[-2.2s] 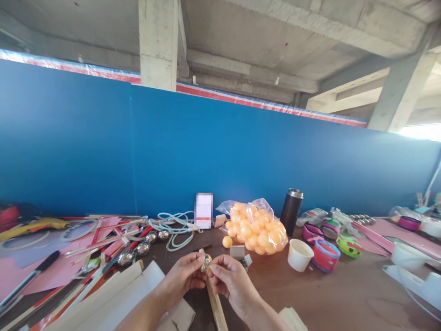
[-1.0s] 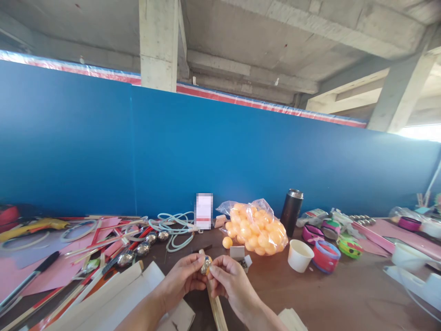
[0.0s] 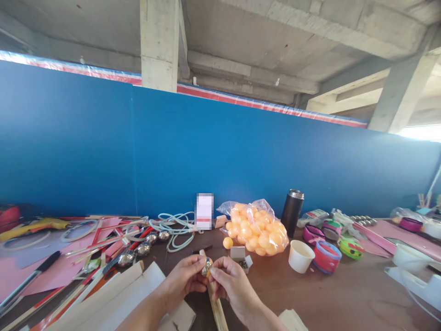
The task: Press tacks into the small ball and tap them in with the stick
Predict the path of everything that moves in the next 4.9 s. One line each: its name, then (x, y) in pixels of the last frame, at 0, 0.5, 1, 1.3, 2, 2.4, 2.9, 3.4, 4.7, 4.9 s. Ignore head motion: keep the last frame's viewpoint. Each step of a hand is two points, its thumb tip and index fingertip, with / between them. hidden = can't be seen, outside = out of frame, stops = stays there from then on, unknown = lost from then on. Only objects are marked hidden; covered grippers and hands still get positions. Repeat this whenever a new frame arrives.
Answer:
right hand: (211, 267)/(214, 271) (211, 268)/(213, 273) (208, 277)/(212, 279) (209, 278)/(212, 280) (210, 271)/(213, 277) (212, 266)/(215, 271) stops

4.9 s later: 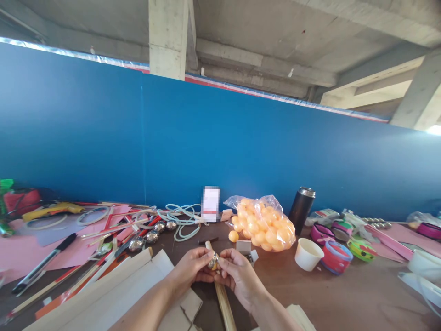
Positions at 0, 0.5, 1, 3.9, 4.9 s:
small tack-studded ball: (214, 261) (213, 259) (213, 258) (228, 297) (187, 233)
small hammer with wooden handle: (220, 288) (220, 288) (220, 288) (220, 288) (211, 254)
left hand: (214, 252)/(216, 259) (213, 249)/(217, 259) (213, 249)/(219, 259) (222, 278)/(231, 283) (185, 232)/(185, 231)
right hand: (221, 258)/(222, 258) (219, 259)/(220, 262) (220, 259)/(223, 258) (381, 191)/(335, 187) (207, 271)/(208, 266)

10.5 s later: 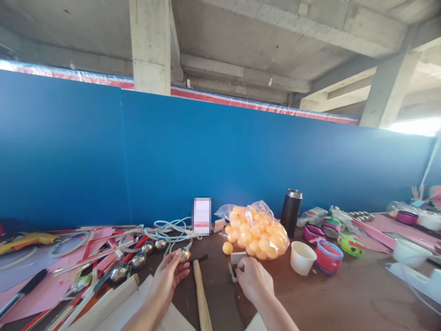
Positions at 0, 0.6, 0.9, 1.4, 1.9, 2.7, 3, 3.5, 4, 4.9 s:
small tack-studded ball: (185, 255) (184, 255) (193, 261) (200, 265) (202, 268) (203, 269) (203, 269) (203, 268) (203, 268) (192, 256)
left hand: (182, 253)/(182, 252) (182, 255)/(183, 252) (191, 260)/(194, 256) (195, 262)/(202, 254) (199, 266)/(205, 257) (200, 268)/(206, 261) (200, 267)/(206, 261) (200, 267)/(205, 260) (200, 268)/(205, 259) (189, 258)/(192, 245)
right hand: (241, 267)/(240, 273) (230, 255)/(229, 260) (212, 264)/(215, 271) (208, 272)/(208, 272) (211, 270)/(211, 273) (210, 270)/(211, 274) (210, 269)/(212, 275) (210, 269)/(211, 276) (210, 269)/(211, 276) (203, 320)/(209, 302)

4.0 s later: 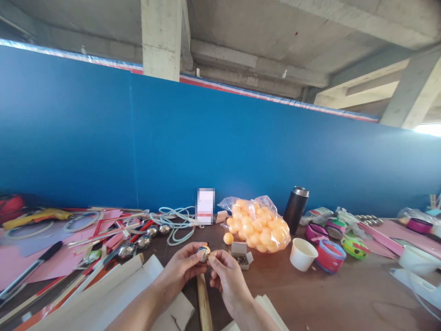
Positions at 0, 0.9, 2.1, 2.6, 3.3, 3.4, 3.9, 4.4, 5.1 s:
small tack-studded ball: (204, 254) (194, 241) (181, 237) (180, 238) (182, 237) stops
small hammer with wooden handle: (203, 288) (202, 279) (203, 259) (201, 260) (204, 259) (201, 262) (207, 258) stops
left hand: (202, 253)/(207, 246) (191, 243)/(195, 232) (181, 236)/(180, 232) stops
right hand: (211, 255)/(211, 261) (202, 299)/(208, 284) (210, 288)/(207, 276) (210, 288)/(207, 278) (209, 287)/(208, 278) (209, 287)/(207, 279) (210, 281)/(208, 274) (210, 285)/(207, 275) (210, 286)/(207, 277)

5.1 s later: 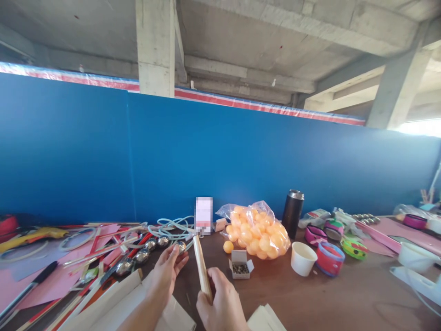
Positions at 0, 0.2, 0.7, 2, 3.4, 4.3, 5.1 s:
small tack-studded ball: (181, 247) (180, 249) (178, 249) (183, 249) (187, 252) (193, 254) (199, 260)
small hammer with wooden handle: (203, 270) (200, 271) (199, 274) (202, 296) stops
left hand: (178, 249)/(178, 246) (178, 249)/(178, 247) (178, 249)/(178, 247) (181, 249)/(182, 246) (186, 251)/(185, 247) (193, 252)/(194, 249) (197, 258)/(202, 253)
right hand: (211, 299)/(207, 289) (210, 299)/(206, 289) (211, 300)/(207, 292) (237, 261)/(238, 267) (238, 264)/(238, 271) (213, 263)/(213, 269) (212, 260)/(213, 269)

